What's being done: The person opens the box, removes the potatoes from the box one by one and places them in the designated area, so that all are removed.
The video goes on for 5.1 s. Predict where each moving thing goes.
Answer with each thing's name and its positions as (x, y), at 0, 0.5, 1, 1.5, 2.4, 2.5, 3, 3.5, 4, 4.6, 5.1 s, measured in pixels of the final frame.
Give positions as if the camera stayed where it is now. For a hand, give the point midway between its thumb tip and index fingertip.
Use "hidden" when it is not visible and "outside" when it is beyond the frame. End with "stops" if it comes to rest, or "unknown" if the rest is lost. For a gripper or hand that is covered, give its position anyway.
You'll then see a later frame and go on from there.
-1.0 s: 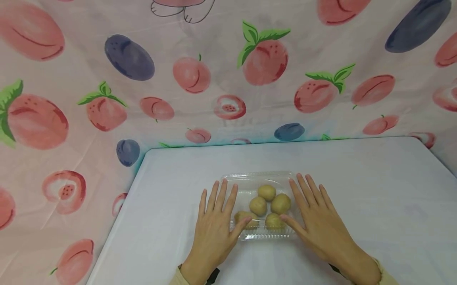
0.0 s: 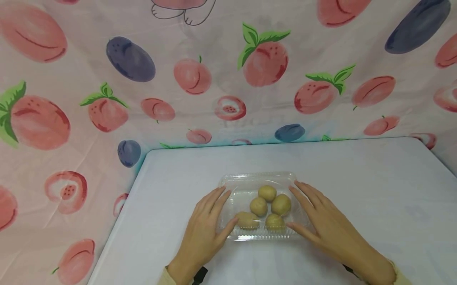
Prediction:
left hand: (235, 204) (225, 203) (225, 208) (231, 219) (231, 226) (231, 226) (230, 224) (230, 225) (226, 225) (225, 220) (224, 215)
right hand: (289, 204) (294, 209) (295, 216) (295, 221) (297, 221) stops

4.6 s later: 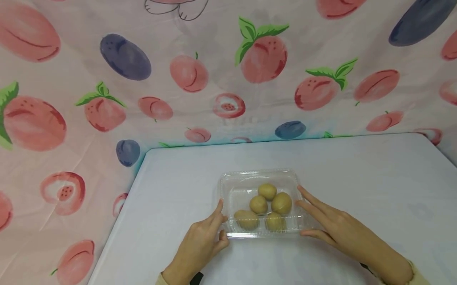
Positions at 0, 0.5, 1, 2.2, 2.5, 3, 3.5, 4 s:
left hand: (224, 220) (223, 215) (219, 211) (219, 207) (219, 203) (222, 199) (221, 189) (219, 180)
right hand: (300, 219) (299, 219) (298, 219) (298, 210) (297, 207) (297, 201) (298, 188) (299, 177)

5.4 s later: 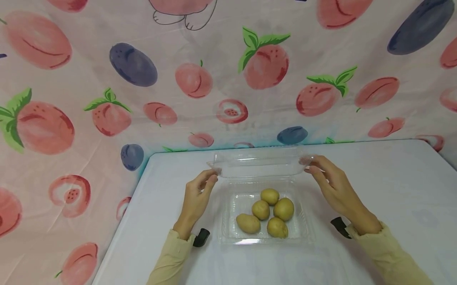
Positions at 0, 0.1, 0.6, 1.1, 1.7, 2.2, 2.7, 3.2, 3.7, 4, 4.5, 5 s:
left hand: (219, 174) (219, 173) (223, 174) (224, 179) (226, 184) (226, 188) (226, 188) (223, 192) (222, 197) (222, 199) stops
right hand: (306, 165) (305, 166) (303, 166) (299, 168) (296, 179) (295, 183) (296, 183) (296, 183) (293, 188) (290, 193) (286, 200) (283, 204)

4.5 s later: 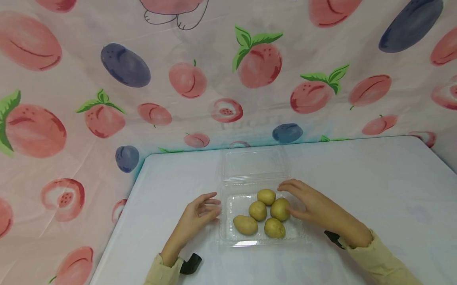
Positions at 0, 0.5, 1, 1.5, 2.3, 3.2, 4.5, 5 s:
yellow potato: (281, 210) (281, 210) (281, 210) (280, 210) (279, 210) (280, 209) (288, 196) (293, 190)
right hand: (282, 199) (279, 204) (278, 209) (278, 214) (275, 214) (276, 212) (286, 200) (290, 194)

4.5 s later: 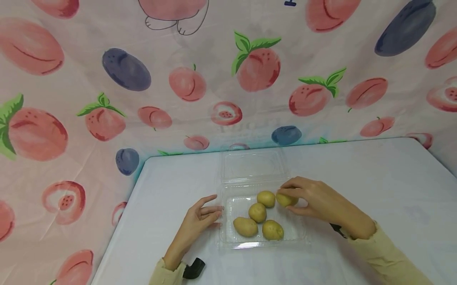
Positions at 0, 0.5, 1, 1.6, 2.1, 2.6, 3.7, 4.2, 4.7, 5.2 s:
yellow potato: (287, 198) (292, 192) (294, 189) (302, 183) (308, 181) (311, 178) (316, 175) stops
right hand: (285, 201) (289, 196) (292, 193) (297, 186) (303, 184) (307, 181) (311, 177) (311, 177) (311, 176) (303, 178)

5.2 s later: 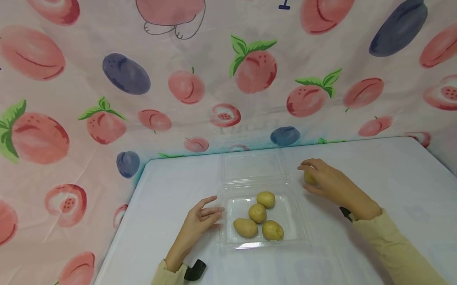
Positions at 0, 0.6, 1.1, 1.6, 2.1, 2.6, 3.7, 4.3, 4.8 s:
yellow potato: (266, 199) (266, 199) (266, 199) (266, 199) (266, 199) (266, 199) (265, 201) (268, 198) (273, 194)
right hand: (302, 178) (292, 183) (284, 190) (276, 195) (272, 200) (269, 202) (266, 205) (268, 201) (274, 197)

